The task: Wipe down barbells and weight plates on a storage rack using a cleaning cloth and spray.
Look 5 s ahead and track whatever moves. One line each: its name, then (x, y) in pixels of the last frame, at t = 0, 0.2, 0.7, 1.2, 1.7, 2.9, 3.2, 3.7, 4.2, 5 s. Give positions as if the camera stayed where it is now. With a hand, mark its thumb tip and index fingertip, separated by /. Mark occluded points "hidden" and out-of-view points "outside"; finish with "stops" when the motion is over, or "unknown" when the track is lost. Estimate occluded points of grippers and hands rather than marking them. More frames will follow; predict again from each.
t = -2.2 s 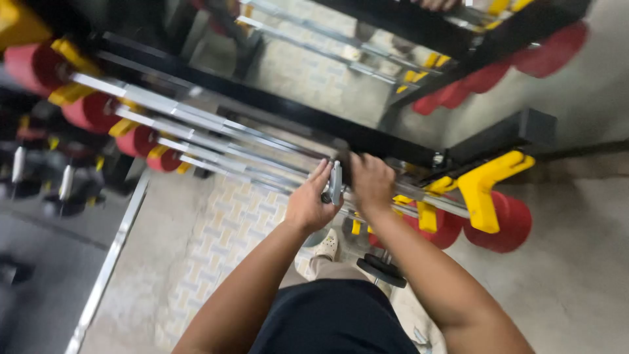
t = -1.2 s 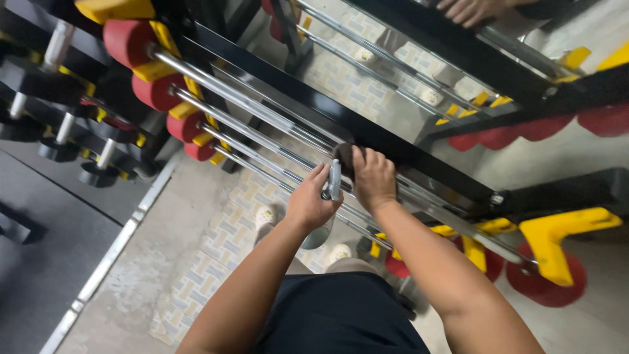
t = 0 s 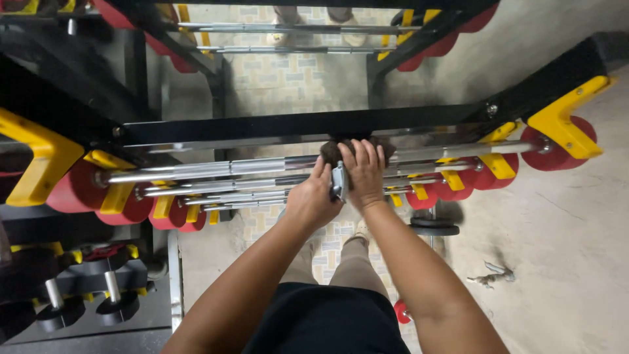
spray bottle with grey trigger: (336, 189) (338, 190) (400, 179) (419, 179) (420, 173) (421, 175) (423, 176) (424, 174) (396, 177) (346, 188)
dark brown cleaning cloth: (356, 151) (400, 153) (435, 150) (450, 149) (470, 149) (440, 148) (457, 150) (455, 149) (456, 153) (426, 152)
left hand: (338, 199)/(326, 161) (338, 202)/(326, 162) (407, 193)/(391, 152) (422, 192)/(407, 153) (425, 185)/(405, 149) (426, 190)/(410, 148) (426, 190)/(410, 150) (428, 189)/(410, 150) (401, 192)/(380, 154) (344, 197)/(336, 156)
right hand: (348, 164)/(345, 143) (402, 155)/(397, 140) (418, 172)/(432, 139) (456, 156)/(453, 138) (469, 159)/(471, 134) (445, 162)/(444, 144) (450, 169)/(457, 139) (440, 169)/(453, 139) (449, 166)/(457, 138) (412, 167)/(419, 141)

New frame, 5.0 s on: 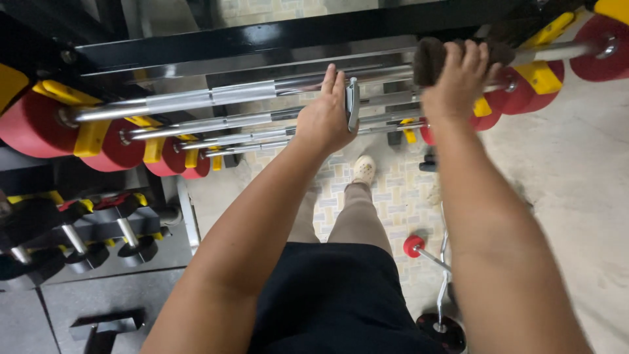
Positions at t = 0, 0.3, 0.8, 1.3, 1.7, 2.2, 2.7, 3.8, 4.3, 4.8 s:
spray bottle with grey trigger: (351, 110) (349, 106) (351, 108) (352, 108) (353, 109) (354, 107) (277, 126) (252, 117) (259, 126) (251, 126)
dark brown cleaning cloth: (450, 61) (377, 63) (390, 63) (367, 66) (371, 72) (388, 72) (301, 78) (275, 75) (351, 77) (287, 80)
left hand: (349, 121)/(337, 70) (351, 121)/(336, 69) (357, 122)/(335, 69) (356, 124)/(334, 69) (359, 125)/(335, 68) (359, 124)/(335, 70) (293, 122)/(263, 86) (254, 125)/(229, 80) (263, 125)/(236, 81) (261, 121)/(235, 80)
right hand: (432, 83)/(443, 47) (356, 77)/(365, 50) (375, 89)/(372, 53) (365, 93)/(363, 60) (363, 84)/(364, 46) (387, 99)/(387, 54) (280, 97)/(281, 72) (268, 96)/(266, 76) (349, 97)/(343, 57) (294, 97)/(270, 68)

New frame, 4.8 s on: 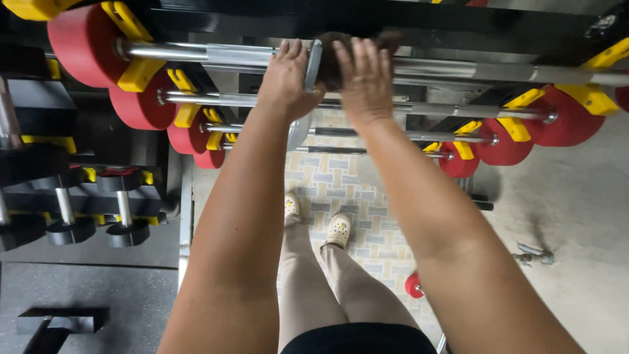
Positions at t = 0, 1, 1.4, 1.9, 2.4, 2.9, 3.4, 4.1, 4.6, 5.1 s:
spray bottle with grey trigger: (308, 93) (295, 115) (208, 101) (211, 89) (216, 86) (163, 96) (121, 114) (111, 147) (61, 142) outside
dark brown cleaning cloth: (352, 57) (412, 63) (255, 46) (284, 53) (277, 53) (216, 38) (168, 48) (209, 53) (172, 79) (15, 17)
left hand: (320, 89)/(304, 44) (310, 96)/(302, 51) (220, 87)/(207, 36) (222, 80)/(207, 29) (223, 85)/(210, 33) (175, 105)/(153, 47) (136, 114)/(104, 58) (115, 131)/(96, 101) (57, 119)/(43, 83) outside
right hand: (353, 77)/(340, 39) (397, 85)/(417, 42) (234, 60)/(229, 32) (292, 79)/(278, 36) (282, 75)/(268, 32) (205, 60)/(205, 33) (175, 64)/(172, 45) (235, 83)/(205, 39) (168, 85)/(182, 52) (25, 26)/outside

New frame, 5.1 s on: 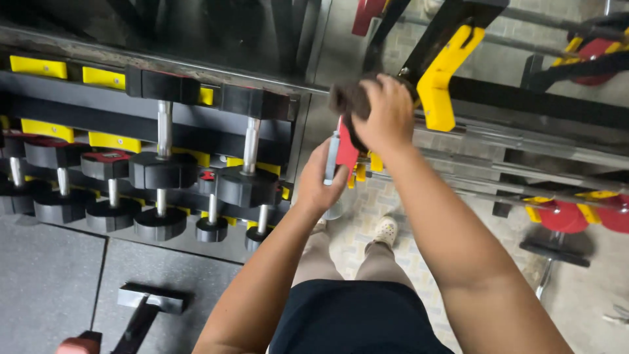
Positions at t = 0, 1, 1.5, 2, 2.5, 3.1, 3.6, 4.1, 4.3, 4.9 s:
spray bottle with grey trigger: (331, 172) (327, 171) (337, 169) (340, 167) (338, 168) (338, 177) (333, 177) (323, 186) (327, 183) (314, 181)
dark brown cleaning cloth: (354, 106) (369, 115) (369, 103) (364, 96) (361, 95) (362, 93) (362, 94) (363, 95) (370, 91) (362, 83)
left hand: (345, 167)/(335, 137) (338, 157)/(334, 129) (350, 159)/(345, 133) (353, 162)/(350, 133) (350, 163)/(344, 133) (348, 172)/(346, 144) (344, 174)/(340, 145) (336, 183)/(333, 155) (341, 178)/(339, 151) (325, 176)/(321, 148)
right hand: (356, 113)/(363, 82) (356, 144)/(362, 117) (359, 129)/(364, 106) (361, 110)/(371, 83) (358, 104)/(364, 81) (357, 107)/(368, 79) (360, 97)/(371, 74) (356, 104)/(364, 79) (359, 112)/(370, 84) (343, 115)/(352, 103)

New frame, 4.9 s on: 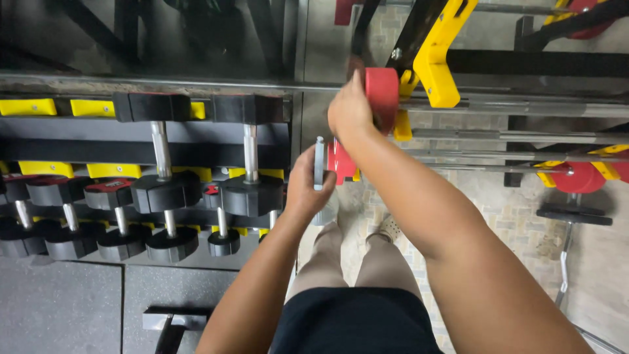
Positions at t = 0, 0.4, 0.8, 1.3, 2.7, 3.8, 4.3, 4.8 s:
spray bottle with grey trigger: (320, 179) (326, 175) (309, 163) (187, 172) (199, 158) stops
dark brown cleaning cloth: (354, 71) (371, 136) (384, 159) (231, 154) (234, 148) (234, 148) (234, 148) hidden
barbell with red star-shield ends: (526, 108) (526, 108) (526, 108) (526, 108) (526, 108) (537, 120) (565, 138) (577, 148)
left hand: (331, 173)/(322, 144) (338, 170)/(331, 141) (324, 159)/(314, 144) (187, 158)/(178, 156) (466, 116)/(466, 126) (429, 88)/(437, 98) (464, 127)/(462, 137) (623, 147)/outside
right hand: (339, 107)/(346, 93) (375, 163)/(366, 151) (396, 175)/(394, 147) (220, 158)/(226, 142) (498, 119)/(503, 101) (484, 114)/(477, 106) (543, 144)/(541, 136) outside

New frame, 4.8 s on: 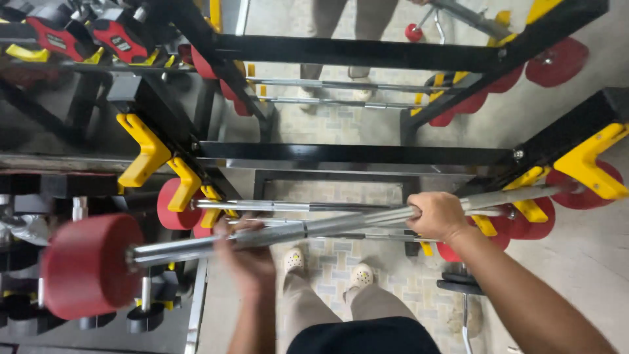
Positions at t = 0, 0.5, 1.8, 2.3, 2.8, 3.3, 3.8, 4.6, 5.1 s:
barbell with red star-shield ends: (369, 219) (384, 232) (408, 286) outside outside outside outside outside outside
left hand: (235, 218)/(243, 219) (328, 234)/(324, 248) outside outside outside outside outside outside outside
right hand: (408, 213)/(417, 209) (427, 232)/(429, 226) outside outside outside outside outside outside outside

